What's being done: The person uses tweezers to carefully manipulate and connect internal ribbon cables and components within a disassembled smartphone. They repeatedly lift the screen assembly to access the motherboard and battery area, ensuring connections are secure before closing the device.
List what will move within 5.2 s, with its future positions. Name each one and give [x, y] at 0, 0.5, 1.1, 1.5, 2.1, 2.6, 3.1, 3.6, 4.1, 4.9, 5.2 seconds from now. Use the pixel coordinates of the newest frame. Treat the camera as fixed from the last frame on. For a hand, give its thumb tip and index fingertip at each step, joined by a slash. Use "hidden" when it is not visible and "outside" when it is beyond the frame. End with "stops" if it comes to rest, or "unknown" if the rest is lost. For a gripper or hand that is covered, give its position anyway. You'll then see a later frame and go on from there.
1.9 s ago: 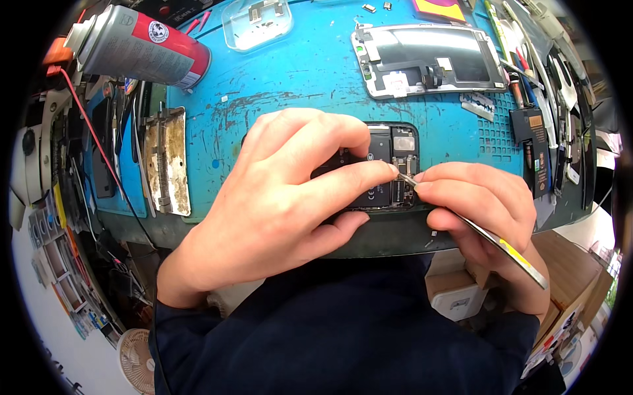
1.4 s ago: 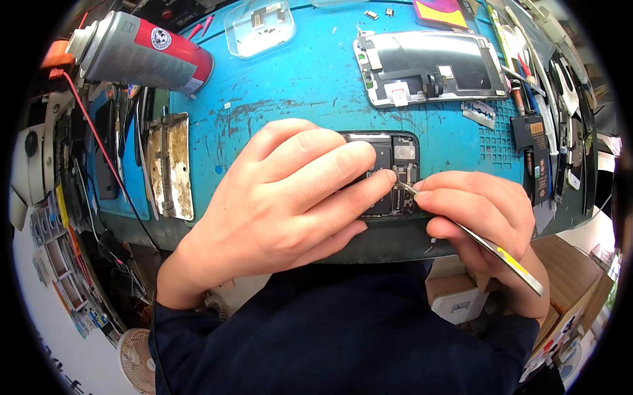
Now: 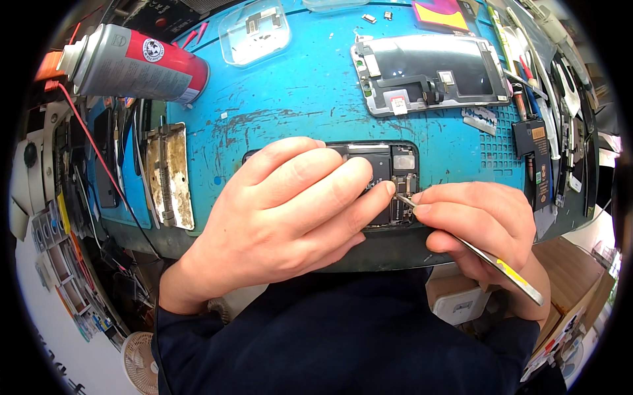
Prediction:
metal tweezers with yellow tape: [473, 248] [471, 250] [474, 246] [474, 246] [477, 244] [476, 241] [474, 242] [473, 241] [476, 241] [473, 253] [464, 262]

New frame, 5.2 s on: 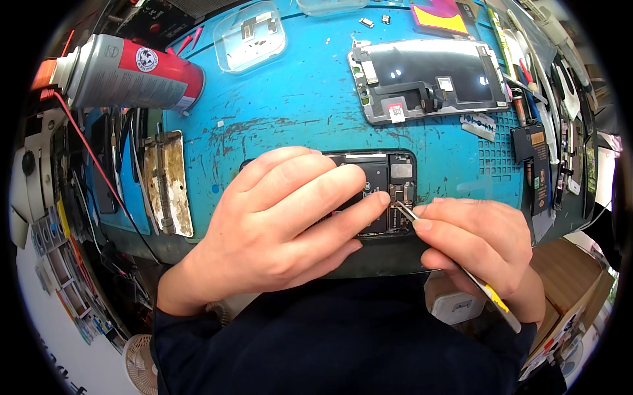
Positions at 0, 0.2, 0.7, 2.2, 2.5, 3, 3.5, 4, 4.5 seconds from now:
metal tweezers with yellow tape: [463, 270] [450, 274] [466, 254] [446, 165] [464, 174] [442, 172] [439, 179] [433, 195] [511, 182]
left hand: [340, 240]/[377, 199] [341, 240]/[379, 196] [333, 233]/[384, 188] [331, 220]/[367, 167] [339, 221]/[382, 169] [341, 223]/[377, 172] [340, 218]/[384, 165] [347, 220]/[372, 172] [339, 222]/[397, 186]
right hand: [414, 257]/[423, 226] [409, 253]/[419, 224] [414, 257]/[421, 215] [411, 201]/[416, 186] [422, 215]/[423, 193] [415, 209]/[421, 192] [392, 200]/[413, 196] [401, 210]/[422, 200] [468, 190]/[452, 177]

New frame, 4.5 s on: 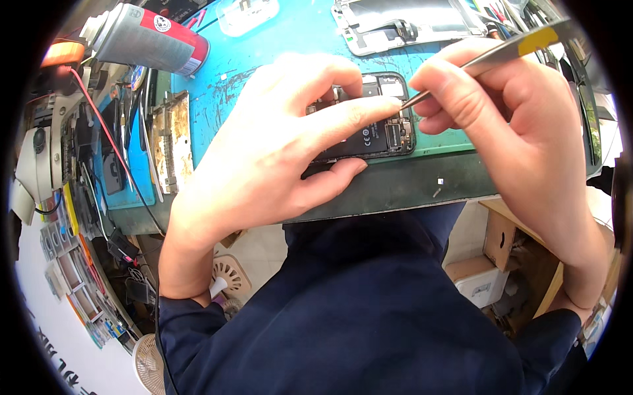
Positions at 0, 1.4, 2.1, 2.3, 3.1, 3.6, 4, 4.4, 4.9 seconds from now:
metal tweezers with yellow tape: [475, 66] [491, 116] [463, 194] [461, 199] [435, 188] stops
left hand: [333, 160]/[380, 108] [340, 176]/[320, 81] [334, 188]/[345, 118] [379, 218]/[362, 183] [382, 205]/[368, 181] stops
right hand: [434, 74]/[425, 82] [440, 117]/[436, 81] [421, 190]/[420, 162] [420, 189]/[403, 170] [419, 185]/[387, 169] stops

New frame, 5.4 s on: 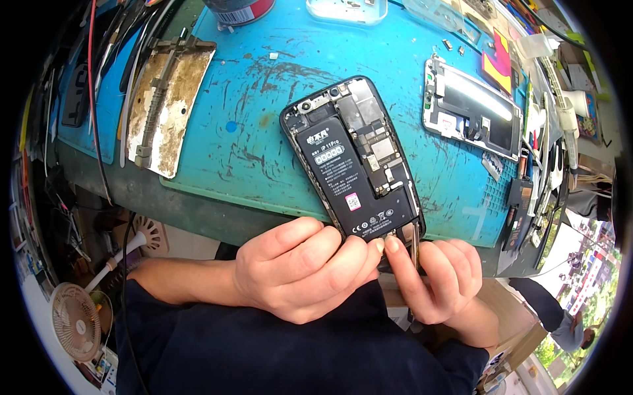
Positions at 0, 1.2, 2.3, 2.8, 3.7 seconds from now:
metal tweezers with yellow tape: [415, 262] [416, 269] [498, 237] stops
open smartphone body with battery: [352, 167] [355, 169] [359, 162] [367, 174] [367, 174]
left hand: [371, 264]/[371, 243] [329, 242]/[420, 140] [338, 223]/[383, 126] [300, 209]/[296, 86] [300, 221]/[306, 93]
right hand: [402, 250]/[391, 239] [403, 249]/[389, 237] [498, 228]/[502, 201] [409, 231]/[425, 203] [424, 231]/[439, 199]

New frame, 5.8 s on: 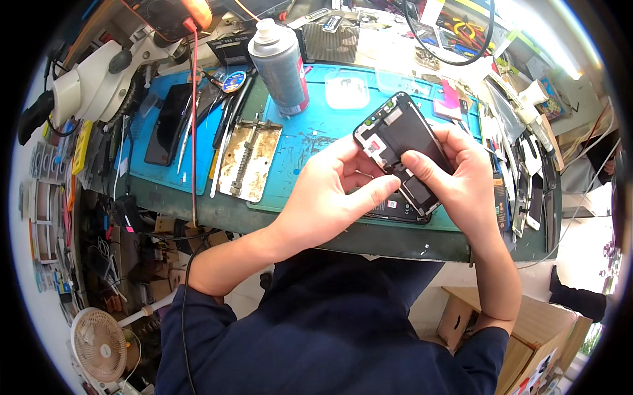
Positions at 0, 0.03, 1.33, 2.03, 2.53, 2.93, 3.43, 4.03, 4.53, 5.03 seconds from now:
smartphone screen assembly: [407, 153] [406, 153] [407, 164] [406, 161] [412, 162] [407, 156] [413, 132] [407, 133] [395, 140] [396, 146]
left hand: [396, 185]/[393, 151] [396, 185]/[392, 151] [392, 190]/[388, 153] [404, 174]/[390, 145] [391, 189]/[390, 150] [408, 174]/[398, 144] [391, 156]/[392, 131] [370, 147]/[359, 112] [356, 148]/[364, 117] [354, 154]/[368, 129]
right hand: [403, 158]/[415, 147] [403, 158]/[414, 146] [408, 168]/[417, 154] [405, 175]/[422, 155] [408, 173]/[425, 156] [407, 168]/[425, 150] [405, 141]/[422, 117] [430, 146]/[424, 115] [418, 152]/[413, 121] [417, 197]/[410, 177]

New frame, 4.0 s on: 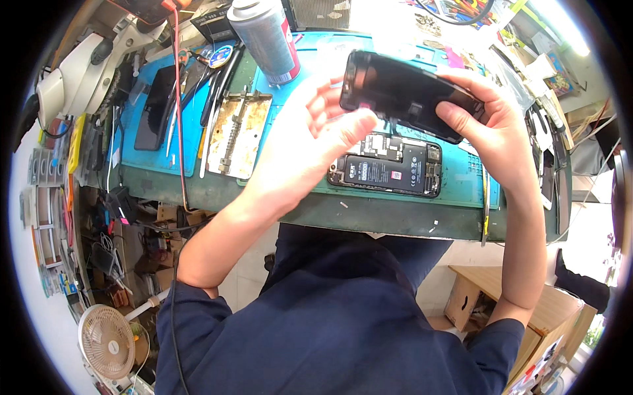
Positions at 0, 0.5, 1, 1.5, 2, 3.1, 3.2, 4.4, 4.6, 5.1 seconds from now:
smartphone screen assembly: [410, 97] [397, 106] [399, 111] [400, 116] [399, 120] stops
left hand: [369, 111]/[355, 75] [354, 115]/[361, 81] [352, 121]/[366, 94] [349, 130]/[365, 108] [347, 132]/[365, 108] [348, 135]/[365, 111] stops
right hand: [437, 111]/[428, 77] [423, 118]/[416, 85] [425, 168]/[416, 146] [409, 179]/[401, 149] [406, 184]/[399, 154] [398, 189]/[395, 157] [399, 190]/[395, 157] [402, 183]/[397, 156] stops

